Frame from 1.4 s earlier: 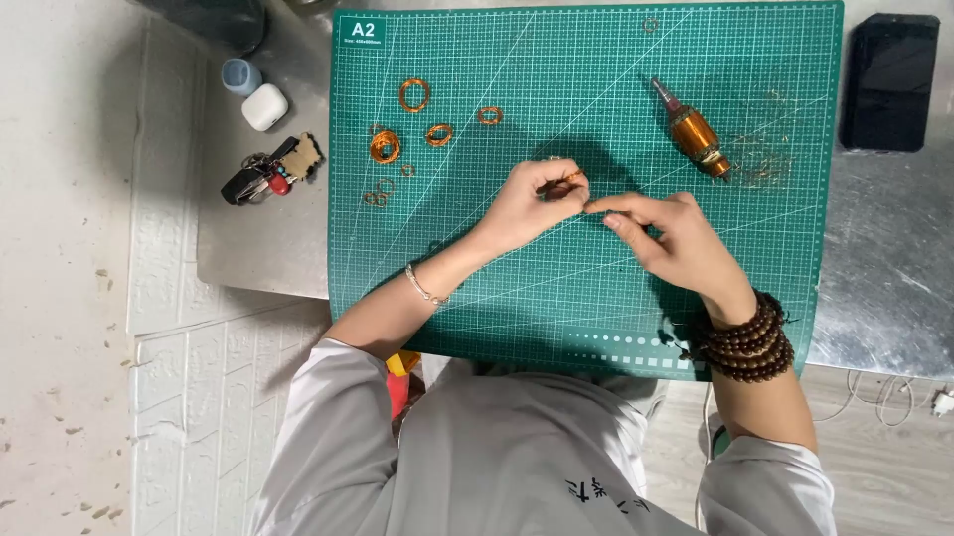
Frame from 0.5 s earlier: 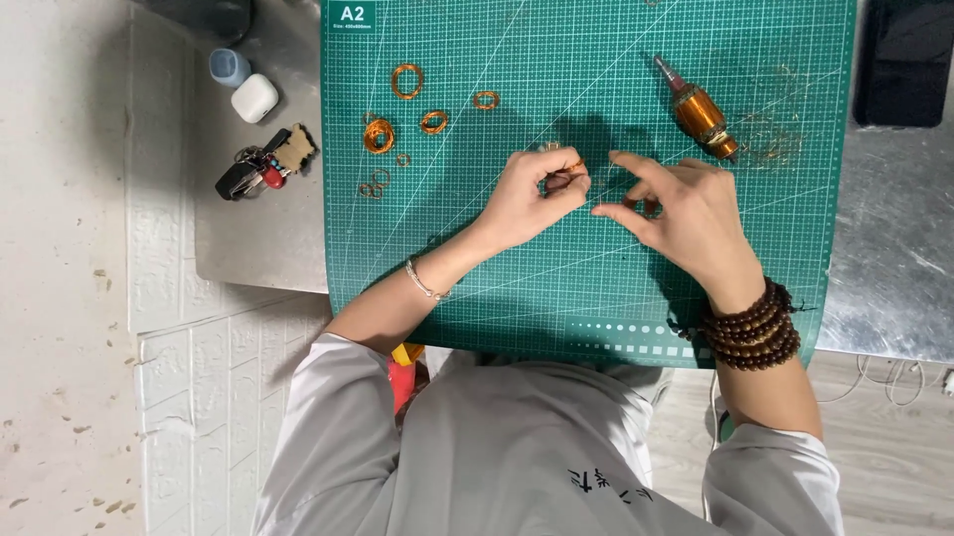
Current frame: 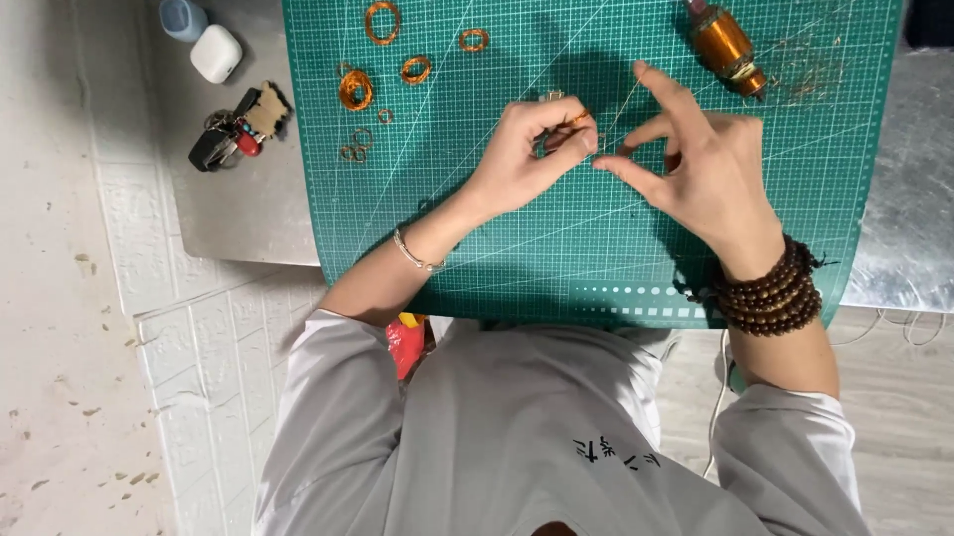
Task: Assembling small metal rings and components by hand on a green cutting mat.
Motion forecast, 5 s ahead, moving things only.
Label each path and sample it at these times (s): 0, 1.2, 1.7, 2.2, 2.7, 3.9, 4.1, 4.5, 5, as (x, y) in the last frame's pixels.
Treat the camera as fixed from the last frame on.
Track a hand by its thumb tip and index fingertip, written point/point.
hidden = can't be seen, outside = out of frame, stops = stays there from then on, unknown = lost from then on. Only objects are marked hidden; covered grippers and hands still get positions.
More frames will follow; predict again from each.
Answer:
copper wire coil with loose end: (578, 119) (571, 106) (565, 101) (576, 114) (577, 118) (592, 121) (589, 117) (579, 117) (562, 98)
left hand: (598, 136)/(586, 155) (602, 136)/(606, 123) (599, 124)/(603, 112) (603, 137)/(599, 148) (597, 128)/(586, 131) (595, 141)/(600, 137) (602, 144)/(602, 140) (600, 140)/(608, 144) (586, 117)/(603, 122)
right hand: (594, 168)/(639, 69) (605, 157)/(602, 136) (604, 158)/(598, 139) (633, 161)/(636, 141) (679, 96)/(667, 113) (614, 135)/(609, 147) (621, 140)/(615, 148) (634, 138)/(626, 139) (600, 139)/(596, 138)

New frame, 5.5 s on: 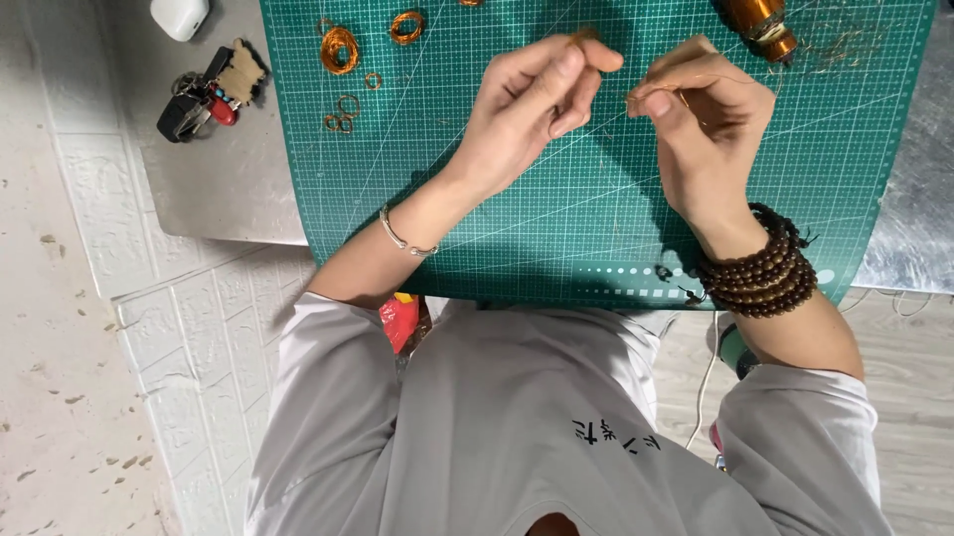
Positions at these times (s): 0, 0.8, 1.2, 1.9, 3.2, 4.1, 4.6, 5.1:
copper wire coil with loose end: (584, 39) (599, 61) (582, 41) (595, 106) (680, 32) (676, 62) (634, 31) (621, 58)
left hand: (572, 63)/(621, 69) (591, 72)/(611, 97) (578, 49)/(620, 40) (608, 118)/(616, 148) (605, 73)/(611, 89) (568, 32)/(565, 44) (577, 50)/(577, 47) (579, 63)/(587, 62)
right hand: (646, 95)/(642, 95) (647, 93)/(642, 104) (638, 102)/(627, 108) (627, 111)/(604, 95) (687, 30)/(694, 55) (696, 61)/(700, 80) (638, 73)/(637, 58) (618, 79)/(643, 50)

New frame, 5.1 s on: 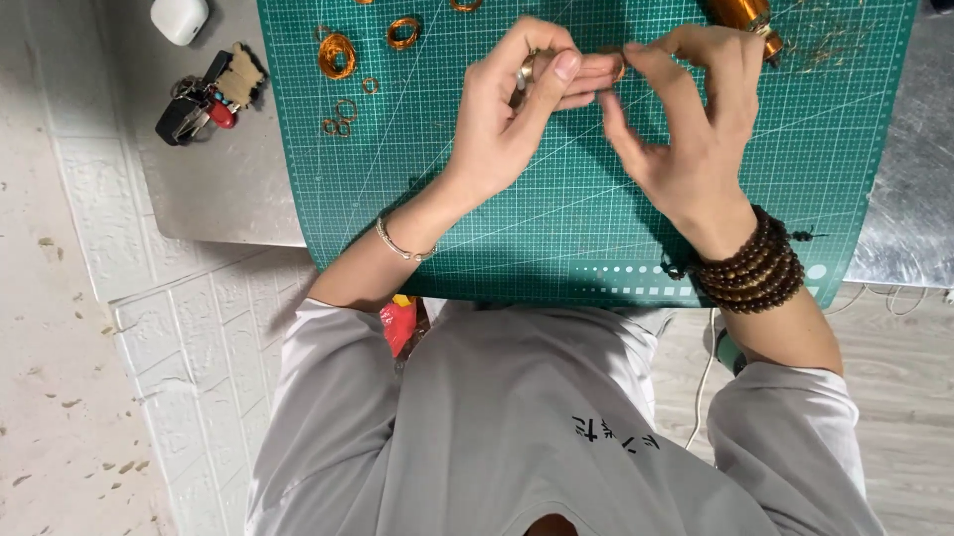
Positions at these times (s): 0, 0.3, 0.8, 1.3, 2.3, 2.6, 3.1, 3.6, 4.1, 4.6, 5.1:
copper wire coil with loose end: (611, 63) (603, 55) (602, 69) (600, 53) (609, 45) (622, 64) (619, 42) (613, 64) (630, 43) (644, 28) outside
left hand: (571, 67)/(579, 67) (576, 79)/(581, 69) (583, 91)/(585, 84) (592, 89)/(596, 80) (603, 106)/(618, 98) (609, 114)/(623, 103) (607, 120)/(615, 109) (606, 121)/(608, 119) (610, 126)/(604, 128) (602, 130)/(602, 139) (599, 116)/(609, 112)
right hand: (609, 82)/(632, 54) (570, 139)/(621, 62) (569, 156)/(627, 93) (639, 87)/(628, 79) (630, 99)/(619, 109) (633, 100)/(625, 110) (637, 114)/(629, 113) (632, 123)/(632, 116) (622, 119)/(617, 124) (620, 117)/(614, 124) (625, 108)/(620, 109)

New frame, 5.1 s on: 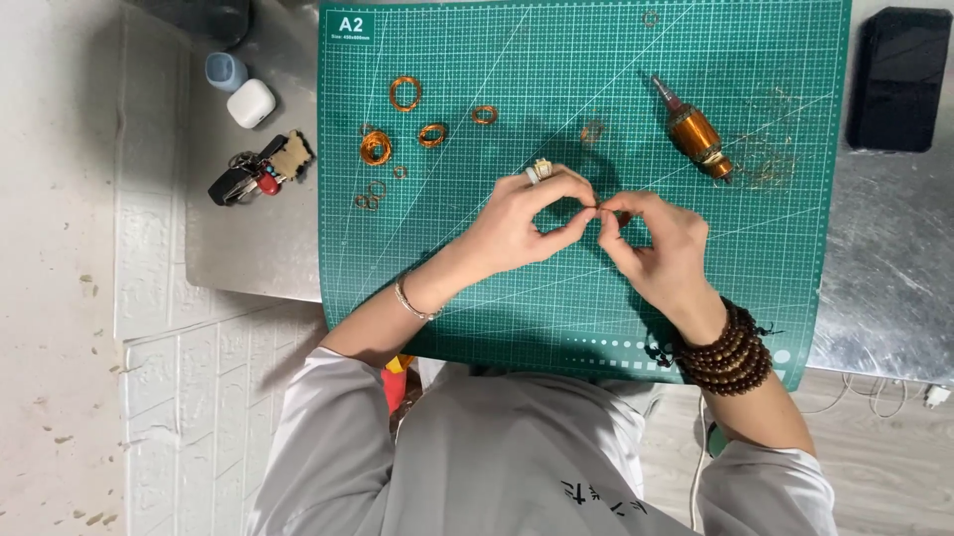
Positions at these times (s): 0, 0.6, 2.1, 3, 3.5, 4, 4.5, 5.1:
copper wire coil with loose end: (592, 131) (545, 125) (611, 149) (582, 136) (596, 159) hidden hidden hidden
left hand: (586, 211)/(594, 209) (582, 204)/(583, 209) (582, 218)/(584, 214) (582, 217)/(581, 213) (580, 219)/(582, 219) (587, 227)/(588, 224) (586, 232)/(588, 229) (586, 241)/(588, 236)
right hand: (607, 207)/(603, 208) (596, 207)/(593, 205) (596, 208)/(591, 213) (590, 209)/(589, 213) (593, 214)/(592, 210) (591, 228)/(595, 224) (593, 228)/(593, 233) (588, 241)/(592, 241)

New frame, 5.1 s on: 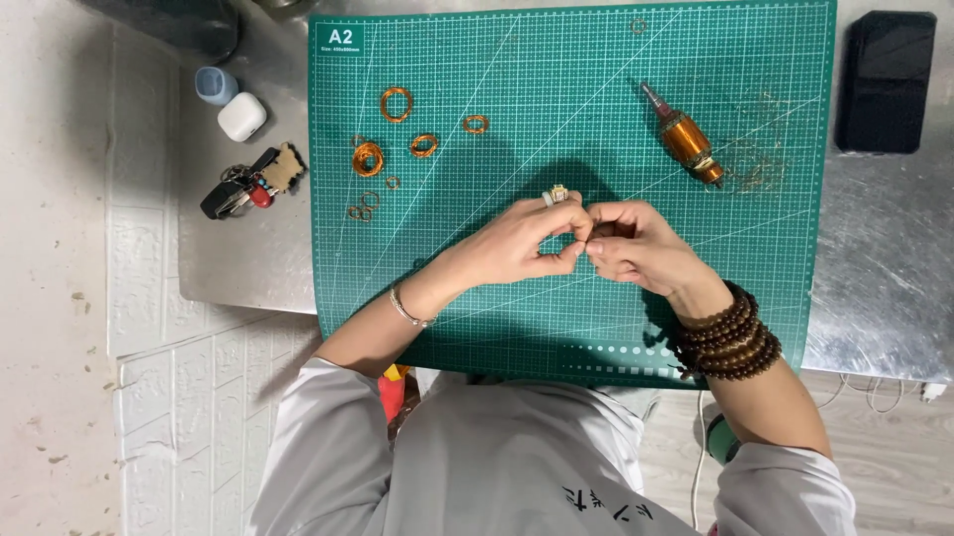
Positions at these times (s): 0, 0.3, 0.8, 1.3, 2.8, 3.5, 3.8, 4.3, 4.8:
copper wire coil with loose end: hidden hidden (599, 194) hidden (586, 178) (562, 157) (559, 157) (558, 162) (574, 185)
left hand: (580, 250)/(580, 245) (577, 247)/(577, 240) (563, 220)/(562, 219) (581, 223)/(588, 223) (574, 215)/(583, 214) (551, 192)/(563, 197) (546, 183)/(552, 182) (562, 199)/(563, 201) (571, 211)/(568, 218)
right hand: (582, 249)/(585, 250) (579, 243)/(585, 245) (593, 230)/(599, 229) (594, 222)/(599, 222) (592, 219)/(597, 219) (669, 170)/(667, 175) (717, 149)/(720, 156) (610, 195)/(613, 172) (582, 214)/(589, 214)

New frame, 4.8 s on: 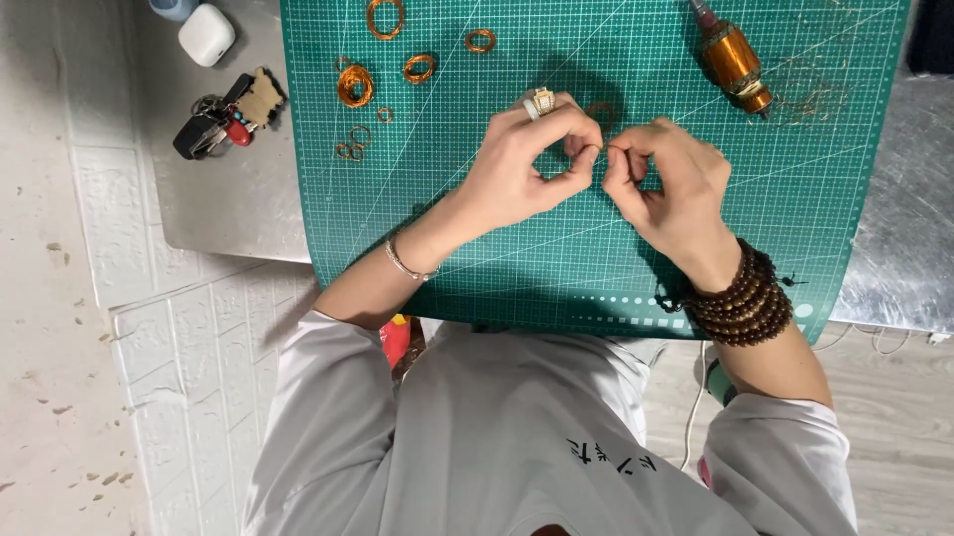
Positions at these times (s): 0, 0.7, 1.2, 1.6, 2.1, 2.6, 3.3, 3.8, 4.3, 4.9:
copper wire coil with loose end: (599, 115) (578, 95) (591, 102) (590, 111) (580, 124) (570, 138) (560, 162) (563, 164) (565, 153) (570, 153)
left hand: (594, 147)/(591, 155) (591, 141)/(602, 147) (593, 147)/(598, 155) (601, 147)/(607, 147) (603, 145)/(615, 147) (602, 148)/(614, 154) (610, 152)/(621, 141) (613, 155)/(623, 150) (614, 153)/(609, 145) (606, 155)/(613, 150)
right hand: (607, 150)/(614, 151) (641, 133)/(636, 145) (618, 148)/(605, 155) (622, 145)/(612, 149) (632, 136)/(616, 145) (631, 137)/(618, 144) (630, 145)/(631, 150) (623, 149)/(623, 156) (626, 154)/(634, 153) (623, 151)/(614, 154)

